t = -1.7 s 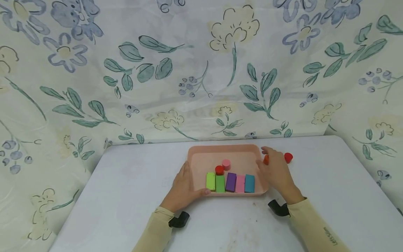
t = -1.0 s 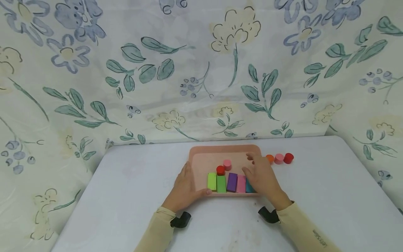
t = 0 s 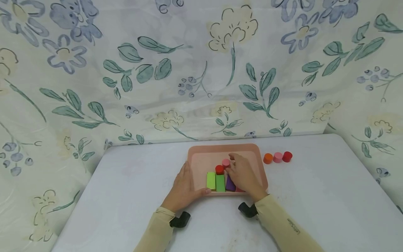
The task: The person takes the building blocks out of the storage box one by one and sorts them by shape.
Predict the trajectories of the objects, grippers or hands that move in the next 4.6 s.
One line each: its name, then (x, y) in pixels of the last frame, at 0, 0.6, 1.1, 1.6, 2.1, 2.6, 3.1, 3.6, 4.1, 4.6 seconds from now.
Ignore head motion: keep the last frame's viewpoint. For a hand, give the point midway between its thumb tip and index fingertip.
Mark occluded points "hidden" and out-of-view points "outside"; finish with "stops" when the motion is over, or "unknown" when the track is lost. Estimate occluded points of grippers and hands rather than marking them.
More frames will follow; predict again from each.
pink cylinder block: (226, 163) (226, 163) (226, 163) (227, 161) (232, 161) (241, 159) (248, 157) (257, 155) (268, 151) (278, 150)
right hand: (217, 160) (215, 161) (215, 162) (216, 161) (220, 161) (230, 159) (236, 157) (245, 154) (256, 151) (266, 149)

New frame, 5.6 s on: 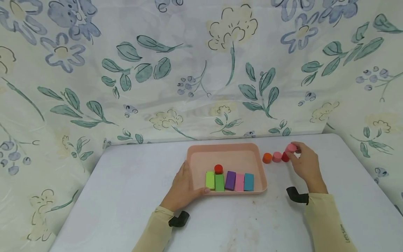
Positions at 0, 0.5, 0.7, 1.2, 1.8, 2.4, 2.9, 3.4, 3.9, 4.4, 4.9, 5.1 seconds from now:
pink cylinder block: (291, 148) (296, 150) (297, 150) (297, 153) stops
right hand: (279, 148) (285, 149) (285, 150) (285, 152) (285, 155) (285, 152) (278, 147) (260, 148) (245, 153) (233, 158) (221, 163) (216, 164)

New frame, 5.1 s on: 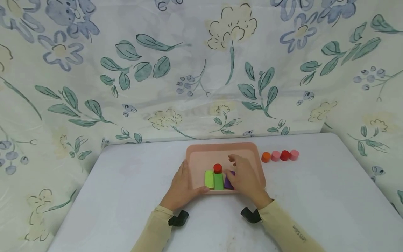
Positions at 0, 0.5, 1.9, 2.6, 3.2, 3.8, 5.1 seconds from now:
red cylinder block: (218, 168) (218, 168) (220, 165) (227, 164) (238, 161) (249, 157) (278, 148)
right hand: (216, 163) (209, 165) (209, 166) (215, 164) (226, 162) (239, 156) (268, 148)

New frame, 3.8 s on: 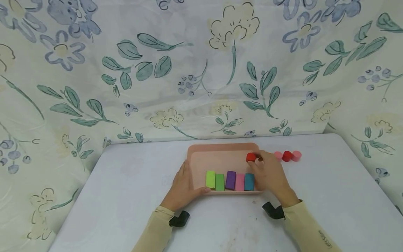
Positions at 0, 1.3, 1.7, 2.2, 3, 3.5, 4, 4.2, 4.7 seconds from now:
red cylinder block: (251, 157) (280, 149) (289, 147) (298, 148) (305, 149) (307, 150) (307, 152) stops
right hand: (240, 157) (270, 148) (278, 147) (286, 147) (294, 148) (296, 150) (297, 152) stops

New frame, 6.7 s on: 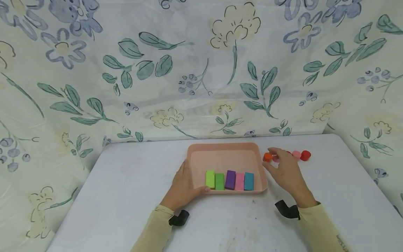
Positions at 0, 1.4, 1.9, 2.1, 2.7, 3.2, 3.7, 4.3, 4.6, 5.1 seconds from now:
blue rectangular block: (249, 181) (249, 180) (248, 178) (248, 178) (248, 176) (249, 171) (252, 168) (259, 166) (265, 166) (270, 165)
right hand: (255, 156) (237, 181) (236, 178) (236, 179) (236, 177) (238, 173) (241, 169) (247, 167) (252, 166) (257, 166)

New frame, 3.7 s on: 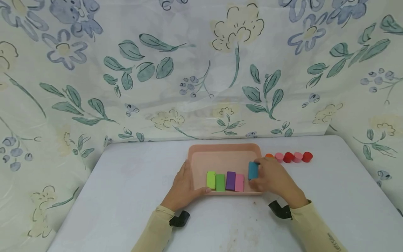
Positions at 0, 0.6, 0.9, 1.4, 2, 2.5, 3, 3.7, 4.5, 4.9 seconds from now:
blue rectangular block: (253, 171) (260, 169) (266, 169) (271, 168) (273, 172) (273, 173) (272, 175) (271, 176) (271, 172) (271, 172)
right hand: (241, 172) (248, 169) (253, 169) (258, 168) (260, 172) (260, 174) (259, 176) (259, 176) (248, 170) (239, 174)

